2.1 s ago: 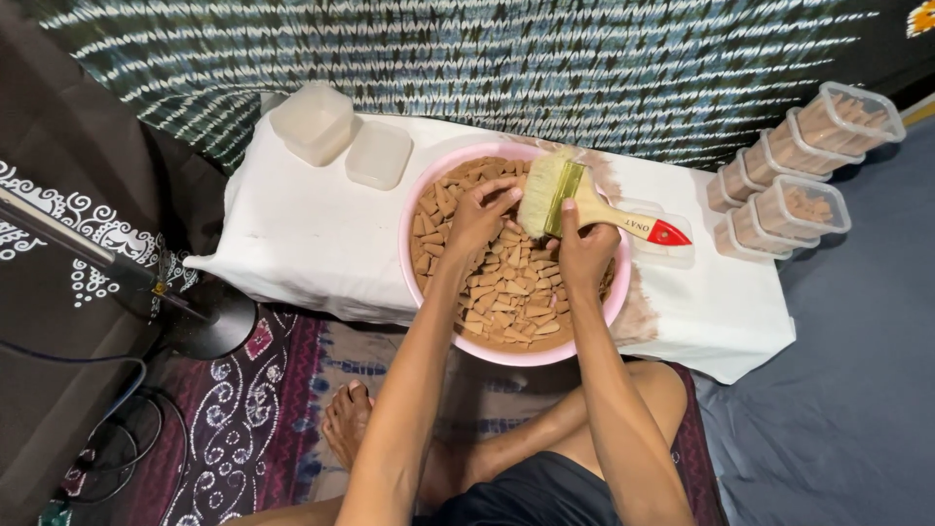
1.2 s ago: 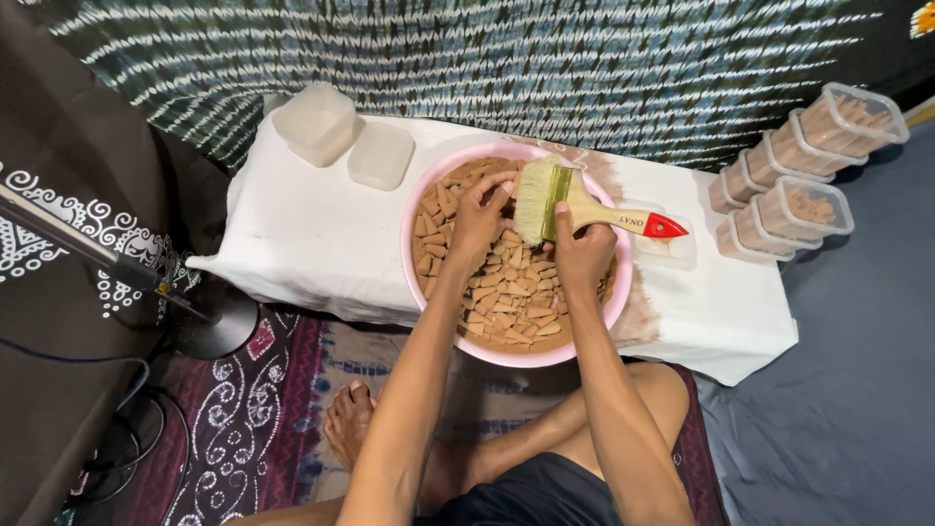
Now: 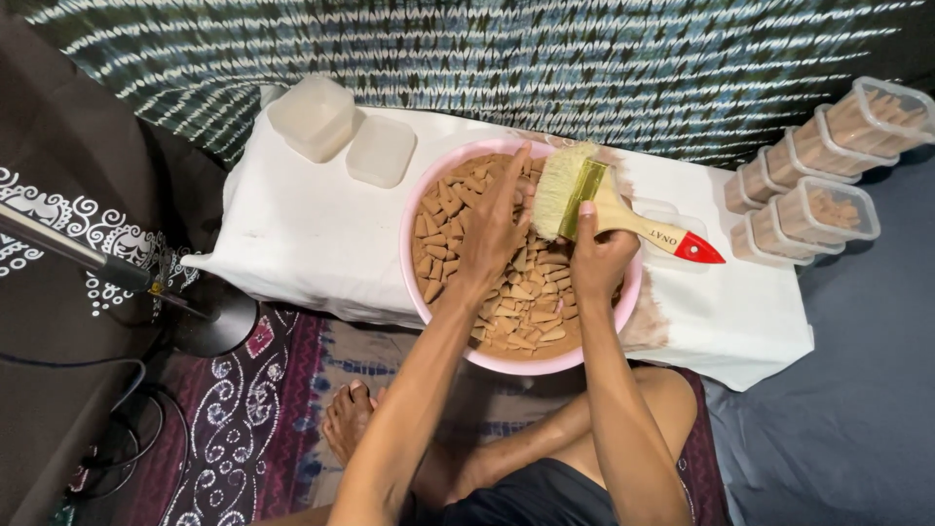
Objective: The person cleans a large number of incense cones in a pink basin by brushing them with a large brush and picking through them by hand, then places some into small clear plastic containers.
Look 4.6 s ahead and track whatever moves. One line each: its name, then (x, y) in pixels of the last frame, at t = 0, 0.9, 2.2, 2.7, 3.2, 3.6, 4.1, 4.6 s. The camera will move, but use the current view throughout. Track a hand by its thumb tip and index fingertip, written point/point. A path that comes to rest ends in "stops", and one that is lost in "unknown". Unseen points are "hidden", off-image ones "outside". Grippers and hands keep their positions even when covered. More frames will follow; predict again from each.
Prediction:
large wooden paintbrush with red tip: (609, 207) (609, 207) (769, 221) (755, 226) (735, 228) (752, 230) (708, 178) (696, 178)
brown incense cone: hidden hidden (642, 207) (662, 220) (664, 226) (673, 226) hidden hidden
left hand: (530, 208)/(523, 147) (527, 207)/(524, 137) (635, 217)/(640, 212) (656, 224)/(655, 227) (656, 229)/(660, 210) (639, 215)/(645, 188) (559, 183)/(571, 172) (588, 174)/(596, 161)
right hand: (588, 217)/(594, 209) (582, 216)/(585, 213) (752, 214)/(752, 212) (737, 221)/(725, 222) (721, 230)/(726, 229) (736, 220)/(749, 219) (699, 180)/(692, 171) (669, 172)/(669, 176)

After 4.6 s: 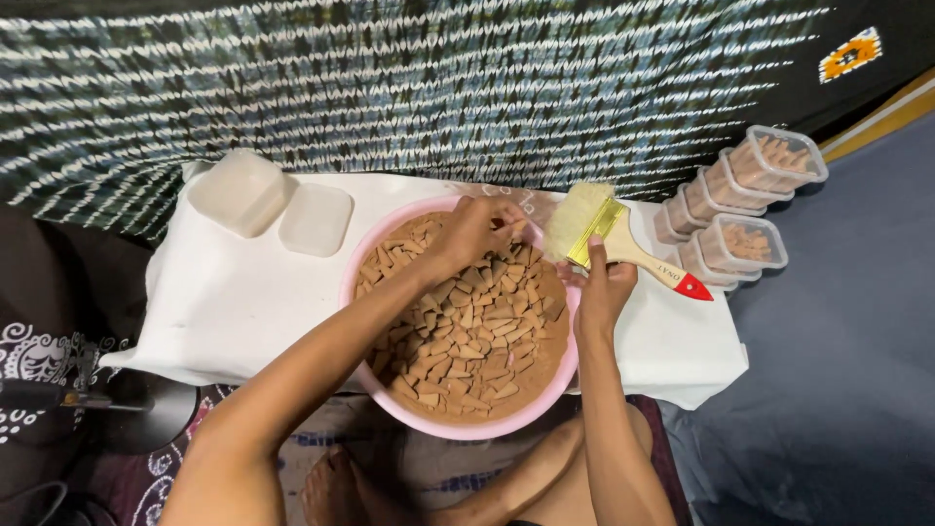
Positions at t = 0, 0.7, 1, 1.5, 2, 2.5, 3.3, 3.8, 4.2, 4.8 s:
large wooden paintbrush with red tip: (618, 240) (547, 278) (561, 267) (531, 255) (536, 252) (544, 256) (550, 248) (559, 245) (558, 249) (546, 255)
brown incense cone: (519, 228) (464, 258) (470, 266) (450, 245) (462, 242) (468, 247) (467, 244) (467, 250) (471, 254) (468, 242)
left hand: (519, 239)/(525, 225) (461, 258)/(463, 232) (467, 277)/(465, 256) (443, 249)/(447, 232) (463, 249)/(460, 230) (466, 253)/(465, 235) (465, 246)/(465, 228) (464, 257)/(471, 243) (468, 255)/(470, 239) (462, 242)/(466, 224)
right hand: (592, 236)/(595, 237) (522, 292)/(537, 278) (531, 276)/(551, 260) (507, 279)/(524, 263) (513, 275)/(526, 260) (516, 266)/(531, 252) (542, 259)/(549, 261) (549, 255)/(554, 261) (542, 259)/(546, 260) (531, 255)/(536, 253)

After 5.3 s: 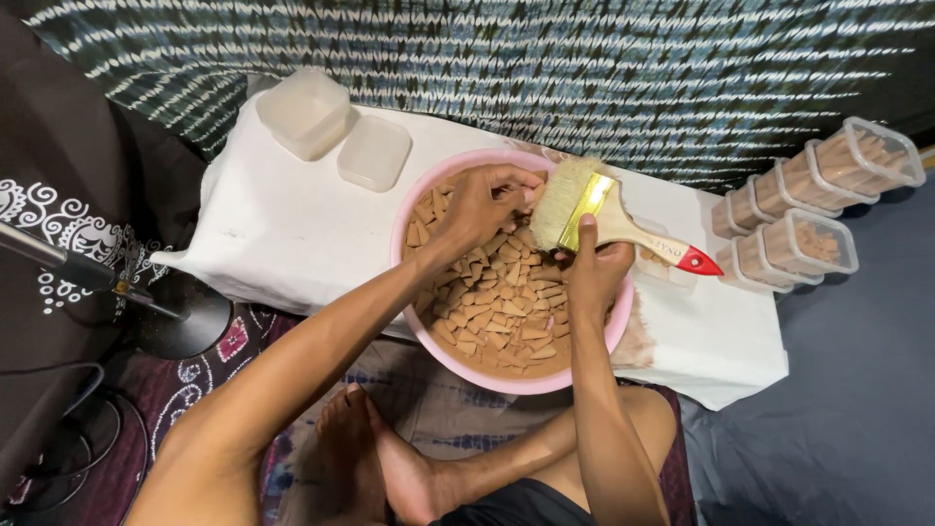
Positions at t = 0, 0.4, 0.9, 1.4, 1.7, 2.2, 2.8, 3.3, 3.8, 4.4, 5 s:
large wooden paintbrush with red tip: (612, 218) (612, 216) (624, 217) (628, 221) (629, 219) (623, 221) (632, 223) (624, 224) (626, 224) (623, 223) (637, 224)
brown incense cone: (536, 191) (537, 194) (540, 201) (546, 202) (545, 201) (543, 194) (546, 207) (546, 198) (549, 194) (546, 192) (557, 197)
left hand: (528, 192)/(534, 178) (537, 193)/(541, 179) (533, 212)/(542, 200) (542, 204)/(545, 192) (538, 207)/(548, 193) (537, 183)/(538, 176) (540, 187)/(543, 183) (538, 185)/(540, 180) (551, 210)/(543, 188) (554, 205)/(540, 185) (555, 205)/(553, 186)
right hand: (596, 214)/(601, 215) (598, 215)/(600, 219) (610, 214)/(612, 215) (611, 220)/(620, 216) (615, 219)/(618, 217) (611, 221)/(614, 217) (611, 225)/(616, 219) (604, 228)/(611, 224) (607, 225)/(615, 221) (603, 225)/(614, 219) (623, 222)/(628, 220)

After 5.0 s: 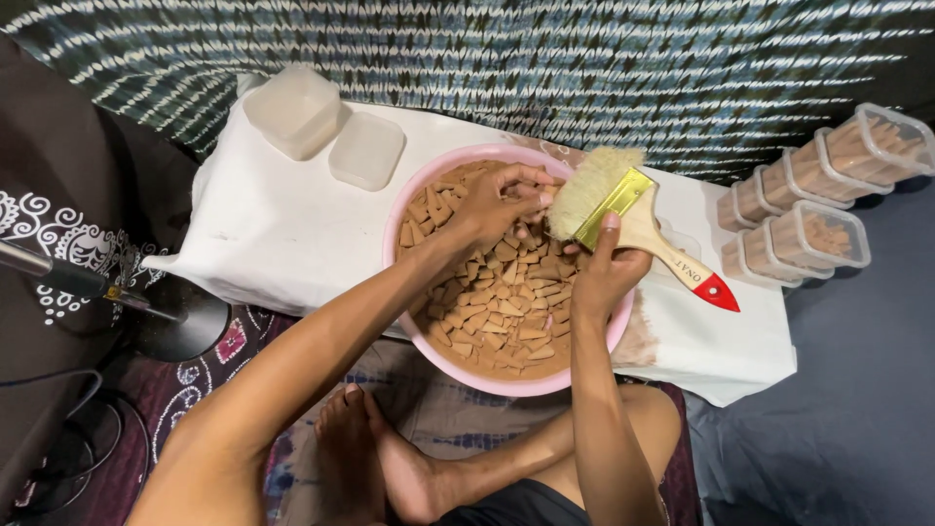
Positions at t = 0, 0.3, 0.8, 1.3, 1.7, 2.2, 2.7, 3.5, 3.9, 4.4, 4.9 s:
left hand: (550, 201)/(548, 181) (541, 180)/(549, 164) (543, 193)/(546, 172) (548, 206)/(556, 178) (551, 203)/(555, 180) (543, 184)/(553, 161) (547, 216)/(551, 198) (544, 205)/(555, 188) (549, 202)/(557, 182) (551, 191)/(555, 168) (550, 208)/(562, 183)
right hand: (621, 217)/(626, 215) (601, 225)/(605, 223) (610, 219)/(619, 213) (622, 233)/(626, 231) (614, 219)/(625, 214) (599, 213)/(608, 210) (624, 228)/(626, 235) (621, 233)/(627, 235) (622, 234)/(625, 231) (619, 229)/(623, 233) (619, 232)/(629, 227)

